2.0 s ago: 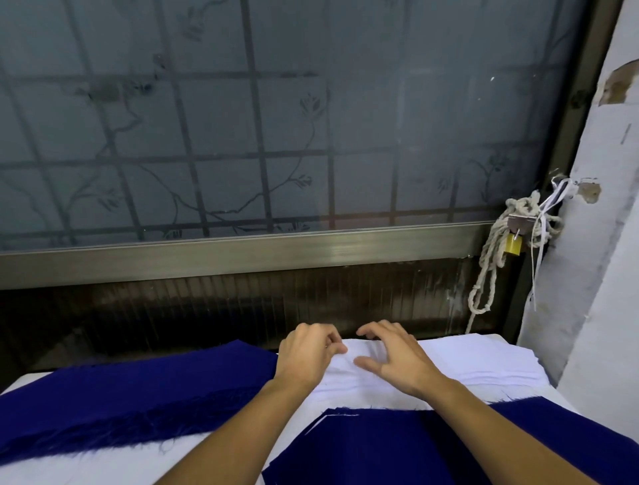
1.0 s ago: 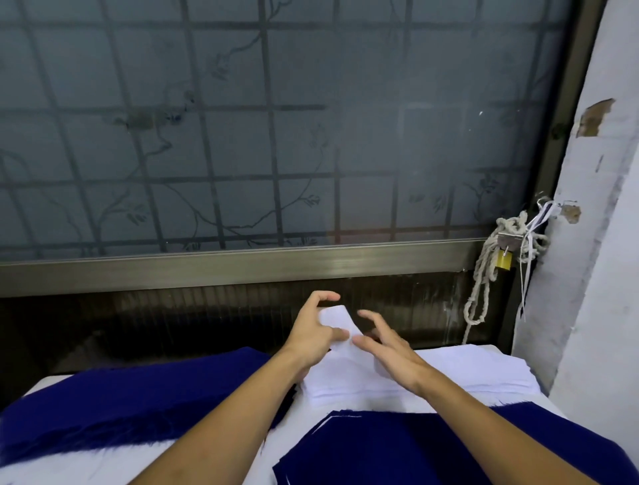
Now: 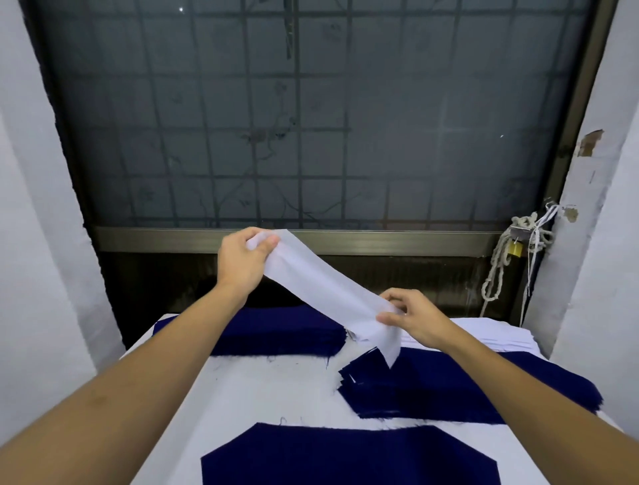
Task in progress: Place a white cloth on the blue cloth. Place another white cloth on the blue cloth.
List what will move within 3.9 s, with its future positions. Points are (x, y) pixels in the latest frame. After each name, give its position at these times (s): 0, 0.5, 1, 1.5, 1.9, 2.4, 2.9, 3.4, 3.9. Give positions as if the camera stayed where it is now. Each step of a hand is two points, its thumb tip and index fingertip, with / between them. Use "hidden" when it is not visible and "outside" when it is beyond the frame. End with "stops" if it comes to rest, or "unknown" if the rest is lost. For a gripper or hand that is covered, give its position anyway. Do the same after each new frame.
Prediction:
white cloth strip: (327, 290) (337, 337) (338, 400) (340, 471) (343, 464) (343, 467) (349, 466) stops
white cloth strip: (461, 331) (461, 331) (461, 331) (461, 331) (461, 331) (461, 331) (461, 331) (461, 331) (445, 311)
left hand: (268, 237)/(272, 237) (236, 294)/(235, 296) (236, 375)/(227, 389) (240, 452)/(227, 447) (243, 437)/(213, 459) (251, 436)/(209, 466) (265, 382)/(242, 388) (357, 312)/(349, 322) (370, 310)/(367, 304)
right hand: (377, 318)/(376, 315) (419, 342)/(421, 350) (434, 392)/(435, 404) (446, 454)/(442, 452) (456, 441)/(454, 440) (465, 446)/(457, 442) (460, 405)/(453, 409) (432, 327)/(428, 328) (408, 318)/(405, 317)

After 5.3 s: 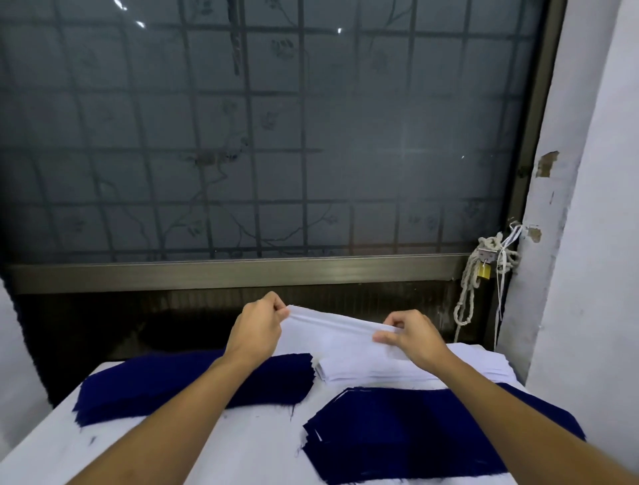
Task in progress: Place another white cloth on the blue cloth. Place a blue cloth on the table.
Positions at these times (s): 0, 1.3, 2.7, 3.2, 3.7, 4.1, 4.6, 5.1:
white cloth strip: (344, 337) (321, 445) outside outside outside stops
dark blue cloth piece: (180, 374) (180, 374) (180, 374) (180, 374) (180, 374) (180, 374) (210, 368) (204, 368)
left hand: (282, 306)/(281, 317) (203, 397)/(197, 411) outside outside (189, 414)/(187, 416) (204, 361)/(201, 352) (212, 367)/(212, 365) (208, 376)/(206, 355)
right hand: (372, 337)/(381, 340) (413, 426)/(407, 409) outside outside (355, 412)/(351, 419) (307, 360)/(304, 368) (266, 347)/(266, 339) (259, 353)/(261, 350)

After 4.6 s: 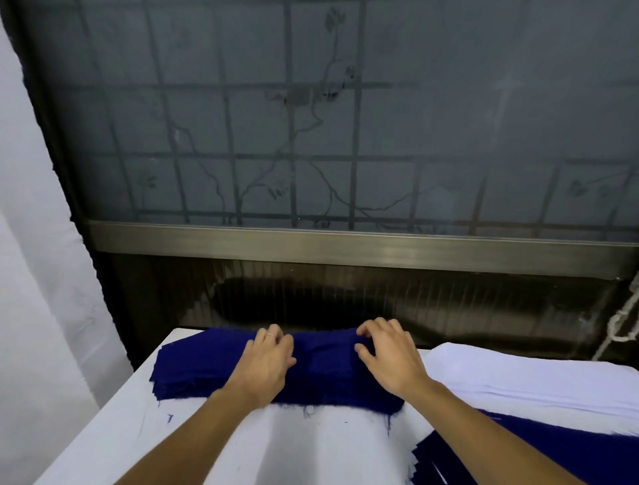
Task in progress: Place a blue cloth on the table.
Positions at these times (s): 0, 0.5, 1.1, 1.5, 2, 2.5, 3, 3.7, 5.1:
dark blue cloth piece: (295, 358) (290, 358) (324, 330) (380, 345) outside outside outside outside (572, 461)
left hand: (293, 353)/(292, 350) (292, 366)/(287, 340) (222, 315)/(227, 316) (243, 316)/(247, 310) (269, 466)/(261, 481) outside outside outside (430, 445)/(435, 438)
right hand: (357, 339)/(355, 329) (348, 345)/(349, 341) (433, 320)/(428, 328) (521, 337)/(509, 356) outside outside outside outside outside

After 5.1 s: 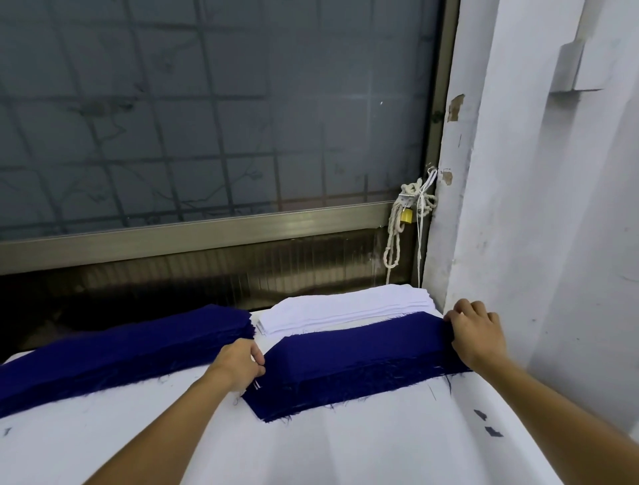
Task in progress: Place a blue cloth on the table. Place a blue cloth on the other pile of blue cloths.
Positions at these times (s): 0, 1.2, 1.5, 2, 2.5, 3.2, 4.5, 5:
dark blue cloth piece: (120, 350) (120, 350) (137, 334) (127, 334) (140, 334) (180, 346) (250, 480) (244, 482)
left hand: (256, 367)/(258, 361) (150, 336)/(148, 339) (153, 343)/(149, 348) (159, 333)/(161, 313) (86, 340)/(96, 332) (73, 344)/(78, 349) outside (172, 366)/(165, 365)
right hand: (456, 327)/(445, 318) (211, 313)/(209, 304) (188, 329)/(196, 300) (167, 327)/(163, 319) (209, 312)/(214, 306) (289, 308)/(286, 312) (353, 418)/(358, 426) (345, 337)/(347, 341)

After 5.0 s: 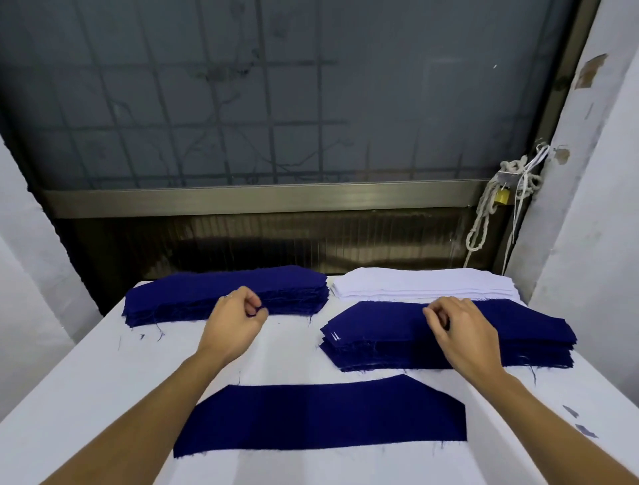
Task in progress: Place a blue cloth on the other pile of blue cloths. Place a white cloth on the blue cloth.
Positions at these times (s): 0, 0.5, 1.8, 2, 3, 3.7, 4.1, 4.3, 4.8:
white cloth strip: (424, 281) (424, 281) (412, 233) (412, 234) (386, 240) (329, 218) (312, 232) (314, 250) (315, 338)
left hand: (268, 308)/(263, 306) (346, 270)/(343, 275) (367, 264)/(357, 254) (363, 262)/(357, 259) (348, 238)/(347, 247) (269, 204)/(271, 217) (233, 224)/(237, 232) (230, 244)/(233, 249) (217, 338)/(217, 343)
right hand: (427, 308)/(428, 313) (397, 275)/(398, 277) (383, 269)/(381, 258) (378, 264)/(379, 258) (386, 262)/(386, 263) (385, 247)/(388, 249) (390, 242)/(395, 257) (394, 253)/(402, 269) (414, 331)/(410, 336)

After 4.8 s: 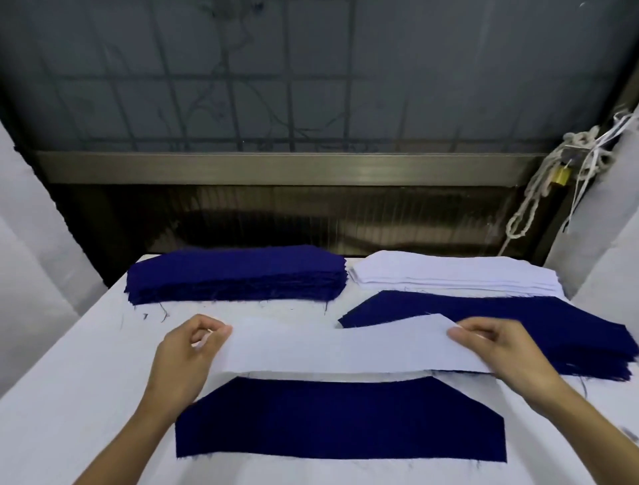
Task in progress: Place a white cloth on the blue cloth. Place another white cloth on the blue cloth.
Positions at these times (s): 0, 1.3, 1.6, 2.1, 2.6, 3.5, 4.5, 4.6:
white cloth strip: (341, 348) (339, 421) (343, 421) (369, 409) hidden hidden hidden hidden
white cloth strip: (454, 270) (454, 270) (454, 270) (454, 270) (454, 270) (463, 265) (413, 243) (406, 238)
left hand: (224, 329)/(224, 335) (212, 396)/(211, 398) (209, 408)/(220, 383) (336, 277)/(337, 275) (387, 258)/(375, 257) (398, 256)/(395, 257) (369, 220)/(357, 229) (354, 215)/(348, 225)
right hand: (452, 335)/(445, 339) (468, 408)/(456, 405) (471, 405)/(460, 403) (462, 288)/(456, 286) (416, 260)/(419, 261) (409, 256)/(403, 248) (445, 244)/(446, 247) (450, 240)/(451, 244)

